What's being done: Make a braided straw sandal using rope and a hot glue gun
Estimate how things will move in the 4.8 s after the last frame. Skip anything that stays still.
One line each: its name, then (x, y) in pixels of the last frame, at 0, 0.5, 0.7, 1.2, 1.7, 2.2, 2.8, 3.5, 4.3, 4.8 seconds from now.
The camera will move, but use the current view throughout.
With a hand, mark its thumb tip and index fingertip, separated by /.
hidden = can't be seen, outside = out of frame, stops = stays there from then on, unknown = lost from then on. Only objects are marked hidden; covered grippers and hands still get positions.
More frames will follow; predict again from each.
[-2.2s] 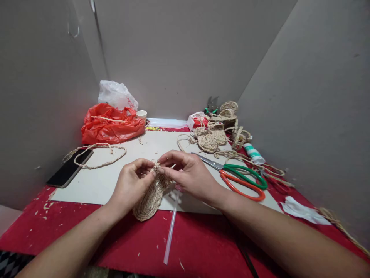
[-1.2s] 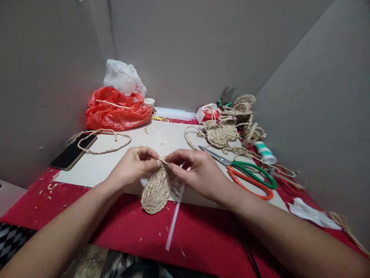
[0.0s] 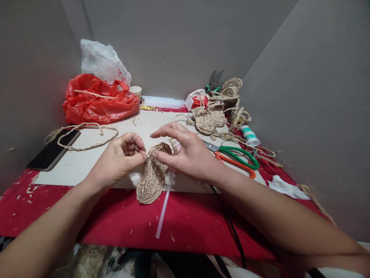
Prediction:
braided straw sandal: (153, 175) (158, 175) (157, 178) (157, 179) (158, 182) (157, 170) (152, 168) (153, 171) (156, 176) (153, 176)
left hand: (150, 158)/(142, 150) (156, 163)/(147, 153) (157, 164)/(147, 154) (157, 164)/(151, 152) (153, 164)/(142, 156) (151, 158)/(138, 151) (146, 154)/(133, 147) (153, 154)/(136, 151) (154, 161)/(145, 161) (153, 158)/(142, 155)
right hand: (154, 153)/(151, 140) (156, 157)/(156, 155) (156, 158)/(156, 157) (158, 159)/(159, 157) (158, 163)/(159, 160) (168, 157)/(169, 142) (162, 169)/(163, 166) (156, 157)/(164, 168) (159, 159)/(160, 169) (159, 158)/(160, 162)

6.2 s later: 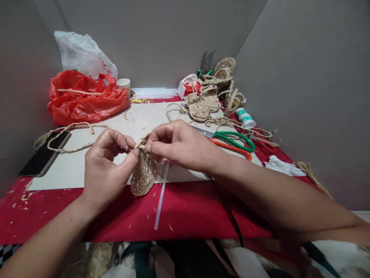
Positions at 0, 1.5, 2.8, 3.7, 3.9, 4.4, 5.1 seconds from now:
braided straw sandal: (145, 168) (148, 167) (138, 142) (140, 141) (140, 143) (134, 139) (139, 136)
left hand: (139, 152)/(125, 151) (143, 151)/(134, 141) (136, 149)/(136, 140) (138, 151)/(136, 143) (140, 154)/(138, 143) (133, 149)/(131, 139) (136, 155)/(139, 142)
right hand: (150, 150)/(150, 157) (146, 148)/(148, 154) (143, 145)/(147, 145) (146, 142)/(143, 144) (147, 141)/(144, 145) (143, 142)/(140, 144) (144, 141)/(140, 145)

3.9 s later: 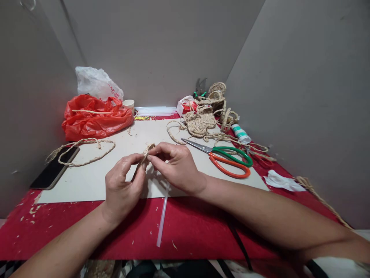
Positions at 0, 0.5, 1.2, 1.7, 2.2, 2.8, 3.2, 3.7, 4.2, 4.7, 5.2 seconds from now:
braided straw sandal: (145, 158) (139, 155) (144, 152) (142, 155) (138, 156) (129, 167) (132, 167) (139, 169) (146, 167) (148, 173) (149, 175)
left hand: (144, 168)/(143, 158) (138, 163)/(137, 155) (141, 169)/(144, 158) (141, 164)/(142, 151) (138, 162)/(136, 156) (123, 148)/(116, 144) (123, 148)/(118, 144) (123, 147)/(116, 137) (125, 152)/(121, 145) (129, 155)/(124, 150) (131, 159)/(127, 152)
right hand: (151, 157)/(148, 160) (147, 157)/(144, 159) (148, 156)/(145, 160) (148, 158)/(144, 160) (145, 162)/(139, 161) (147, 144)/(143, 131) (139, 161)/(137, 159) (143, 156)/(142, 154) (143, 155)/(146, 150) (137, 167)/(136, 162) (138, 164)/(137, 159)

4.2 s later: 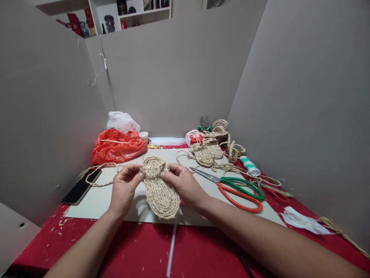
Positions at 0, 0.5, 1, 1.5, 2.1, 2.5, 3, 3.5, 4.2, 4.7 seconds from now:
braided straw sandal: (160, 188) (161, 192) (162, 194) (163, 189) (163, 193) (162, 194) (163, 198) (163, 188) (160, 189) (156, 187)
left hand: (144, 174)/(141, 169) (147, 177)/(144, 173) (148, 180)/(146, 174) (142, 171)/(145, 168) (146, 174)/(146, 172) (145, 176)/(142, 173) (144, 181)/(141, 177) (146, 174)/(149, 168) (153, 174)/(151, 176) (149, 171)/(147, 171)
right hand: (158, 177)/(160, 174) (153, 186)/(152, 183) (154, 184)/(153, 181) (156, 183)/(155, 179) (155, 187)/(153, 183) (154, 189)/(154, 185) (155, 191)/(154, 190) (157, 180)/(154, 176) (153, 182)/(151, 178) (153, 185)/(151, 183)

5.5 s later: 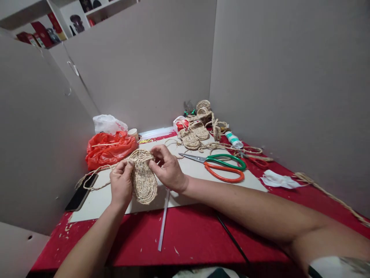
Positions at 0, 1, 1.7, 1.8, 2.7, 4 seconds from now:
braided straw sandal: (143, 177) (138, 182) (135, 177) (137, 178) (138, 171) (125, 162)
left hand: (134, 162)/(135, 163) (127, 168)/(129, 168) (130, 166)/(131, 164) (133, 168)/(133, 165) (136, 176)/(137, 167) (128, 168)/(129, 167)
right hand: (150, 161)/(149, 152) (136, 177)/(139, 177) (142, 173)/(136, 164) (142, 173)/(138, 169) (145, 170)/(139, 165) (147, 167)/(138, 163)

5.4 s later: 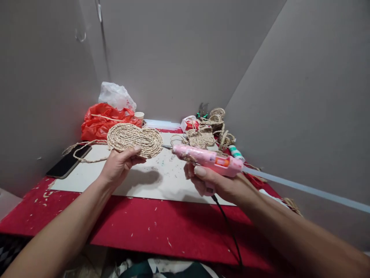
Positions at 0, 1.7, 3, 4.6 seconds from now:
braided straw sandal: (135, 141) (140, 141) (143, 144) (140, 143)
pink hot glue gun: (208, 161) (194, 164) (193, 161) hidden
left hand: (141, 148)/(141, 146) (149, 154)/(146, 147) (147, 151)/(148, 150) (142, 150)/(142, 150)
right hand: (190, 170)/(174, 152) (180, 170)/(164, 165) (182, 163)/(195, 186) unknown

